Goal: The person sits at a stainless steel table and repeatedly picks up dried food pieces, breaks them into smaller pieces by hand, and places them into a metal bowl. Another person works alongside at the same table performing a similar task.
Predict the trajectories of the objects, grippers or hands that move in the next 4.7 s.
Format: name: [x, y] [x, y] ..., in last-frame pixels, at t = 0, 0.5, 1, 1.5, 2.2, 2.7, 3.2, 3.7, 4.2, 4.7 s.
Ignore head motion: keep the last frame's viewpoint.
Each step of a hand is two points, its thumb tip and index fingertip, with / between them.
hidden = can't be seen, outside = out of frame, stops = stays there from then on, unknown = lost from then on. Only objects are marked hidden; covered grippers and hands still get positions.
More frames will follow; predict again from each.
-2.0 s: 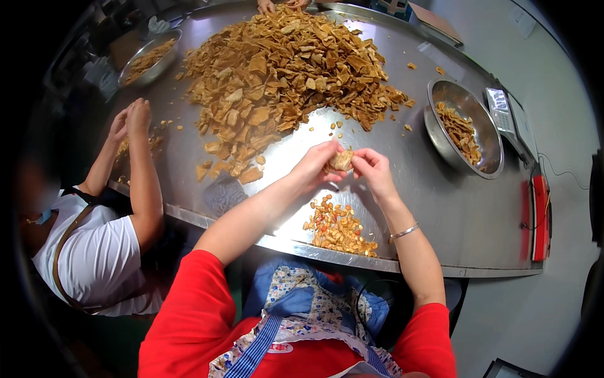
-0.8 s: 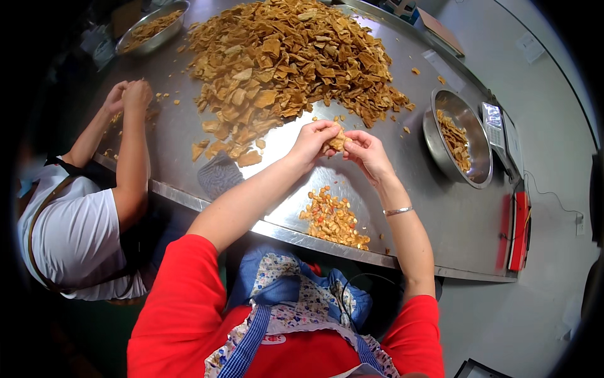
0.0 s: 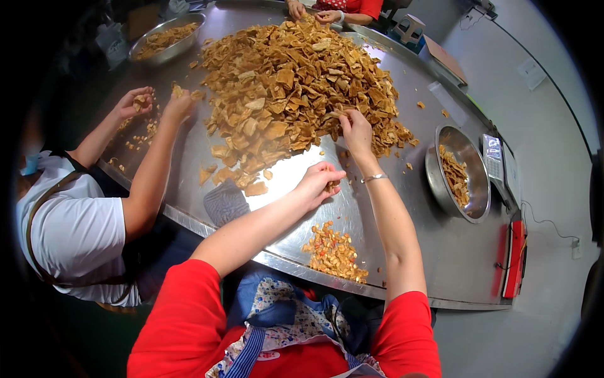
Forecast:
handful of dried food pieces: [331, 184] [344, 175] [343, 181] [338, 178] [335, 181] [341, 187] [336, 186] [341, 185] [335, 188] [335, 178]
left hand: [341, 176]/[336, 172] [354, 180]/[354, 170] [355, 189]/[356, 179] [346, 178]/[346, 175] [351, 178]/[348, 180] [352, 185]/[348, 182] [349, 180]/[348, 188] [351, 177]/[351, 182] [345, 176]/[340, 176] [350, 168]/[349, 167]
right hand: [344, 119]/[346, 114] [354, 182]/[355, 176] [376, 174]/[372, 176] [351, 190]/[352, 193] [370, 178]/[369, 171] [358, 185]/[356, 184] [360, 184]/[355, 182] [357, 180]/[351, 181] [360, 112]/[371, 107] [355, 176]/[357, 170]

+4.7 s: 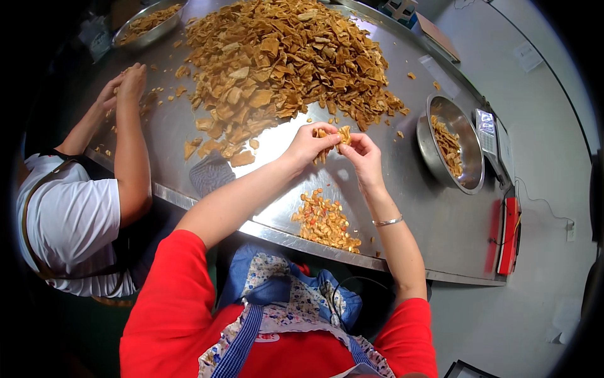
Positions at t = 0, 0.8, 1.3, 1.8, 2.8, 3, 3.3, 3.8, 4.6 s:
handful of dried food pieces: [322, 145] [327, 150] [328, 153] [322, 154] [321, 157] [317, 155] [316, 159] [323, 159] [318, 150]
left hand: [338, 133]/[336, 133] [341, 151]/[340, 148] [336, 152]/[341, 149] [334, 149]/[337, 146] [340, 156]/[341, 150] [340, 154]/[340, 149] [338, 157]/[331, 163] [337, 145]/[338, 149] [321, 137]/[322, 132]
right hand: [343, 142]/[345, 136] [351, 147]/[345, 147] [345, 149]/[348, 148] [357, 142]/[348, 145] [353, 145]/[347, 152] [353, 149]/[351, 154] [344, 157]/[345, 165] [342, 151]/[344, 163] [340, 150]/[336, 144]

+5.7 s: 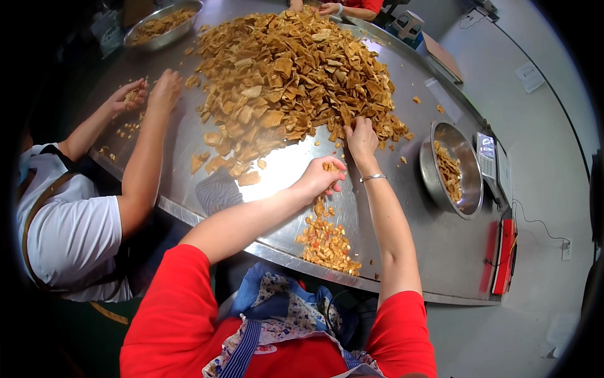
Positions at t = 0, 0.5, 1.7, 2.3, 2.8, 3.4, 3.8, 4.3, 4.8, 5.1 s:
handful of dried food pieces: [329, 175] [317, 151] [338, 178] [327, 176] [334, 175] [335, 179] [335, 177] [337, 180] [337, 180] [335, 185]
left hand: [341, 175]/[342, 171] [330, 141]/[325, 137] [349, 170]/[349, 171] [340, 167]/[337, 166] [348, 163]/[349, 163] [350, 175]/[351, 172] [348, 180]/[346, 179] [344, 181]/[343, 179] [345, 178]/[345, 176] [345, 172]/[348, 174]
right hand: [353, 124]/[358, 125] [339, 165]/[335, 168] [349, 179]/[344, 178] [334, 134]/[345, 136] [350, 177]/[358, 173] [352, 182]/[348, 183] [355, 180]/[356, 179] [354, 182]/[353, 183] [355, 182]/[357, 185] [357, 176]/[349, 181]

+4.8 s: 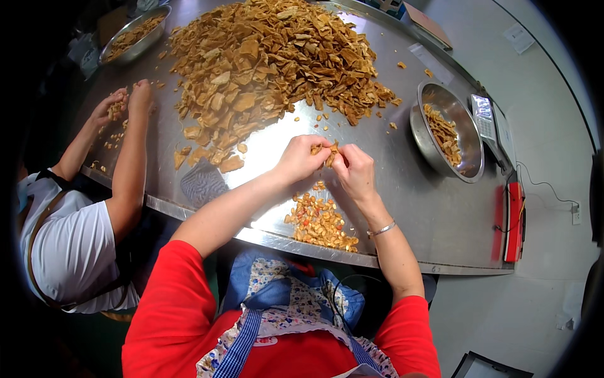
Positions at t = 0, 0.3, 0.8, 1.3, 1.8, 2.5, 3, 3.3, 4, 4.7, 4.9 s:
handful of dried food pieces: [320, 153] [318, 159] [318, 157] [318, 166] [311, 146] [309, 154] [448, 117] hidden hidden hidden hidden
golden dried food piece: hidden hidden hidden hidden hidden hidden hidden hidden [338, 146] [322, 134] [326, 138]
left hand: [328, 150]/[329, 148] [326, 144]/[330, 146] [327, 150]/[331, 147] [335, 154]/[331, 155] [322, 127]/[321, 130] [322, 136]/[321, 140] [458, 98]/[461, 104] [428, 108]/[427, 103] [340, 139]/[336, 145] [323, 132]/[325, 135] [327, 139]/[330, 138]
right hand: [339, 153]/[342, 155] [340, 146]/[333, 153] [338, 128]/[337, 131] [334, 75]/[333, 71] [336, 126]/[340, 119] [341, 149]/[335, 151] [333, 145]/[336, 132] [354, 134]/[347, 144] [347, 143]/[341, 146] [341, 151]/[338, 147] [333, 160]/[336, 154]

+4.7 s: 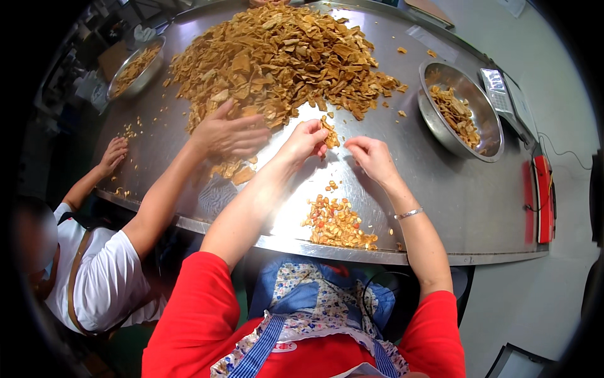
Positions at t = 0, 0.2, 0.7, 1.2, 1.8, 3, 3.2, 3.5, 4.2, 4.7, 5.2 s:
golden dried food piece: [328, 133] [333, 138] [345, 146] [348, 143] [345, 138] [346, 141] [352, 148] [350, 152] [322, 128] hidden hidden
flat brown dried food piece: hidden hidden [268, 140] [268, 140] [268, 140] [268, 140] [268, 140] [268, 140] [268, 140] [270, 140] [342, 149]
left hand: [329, 131]/[332, 134] [334, 137]/[337, 136] [340, 145]/[343, 147] [341, 137]/[349, 143] [340, 137]/[343, 141] [342, 140]/[344, 142] [348, 145]/[349, 150] [348, 151]/[350, 154] [320, 130]/[325, 122] [265, 143]/[273, 130] [342, 149]/[342, 154]
right hand: [350, 147]/[347, 145] [342, 158]/[345, 151] [351, 139]/[347, 146] [359, 132]/[351, 142] [358, 136]/[364, 132] [354, 140]/[357, 147] [364, 134]/[367, 143] [352, 144]/[360, 149] [357, 175]/[348, 174] [343, 192]/[340, 193] [350, 139]/[349, 142]

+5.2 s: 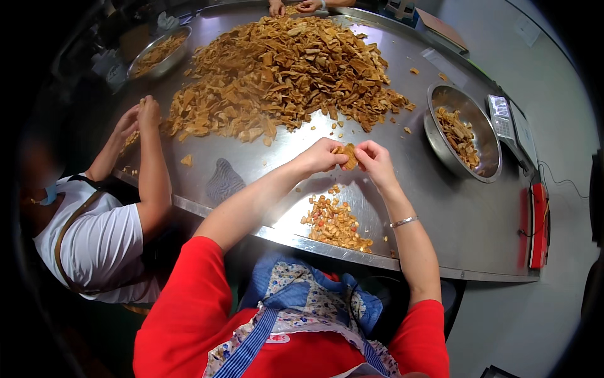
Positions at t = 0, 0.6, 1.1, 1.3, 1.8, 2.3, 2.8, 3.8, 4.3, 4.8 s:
flat brown dried food piece: [347, 157] [334, 154] [322, 145] [324, 137] [329, 141] [332, 145] [331, 144] [334, 146] [328, 140] [329, 144]
small dried food piece: hidden hidden [369, 102] [350, 137] [353, 143] [354, 146] [356, 152] [349, 157] [353, 148] [348, 148]
left hand: [347, 157]/[347, 161] [337, 154]/[337, 145] [338, 142]/[341, 145] [341, 131]/[345, 139] [348, 142]/[353, 142] [348, 147]/[351, 148] [350, 148]/[353, 148] [350, 153]/[353, 153] [344, 145]/[349, 142] [344, 152]/[344, 149]
right hand: [356, 148]/[354, 151] [360, 129]/[363, 123] [365, 105]/[370, 95] [352, 142]/[357, 131] [359, 145]/[359, 146] [355, 148]/[361, 151] [364, 145]/[357, 154] [356, 151]/[356, 160] [371, 140]/[363, 151] [355, 156]/[367, 162]

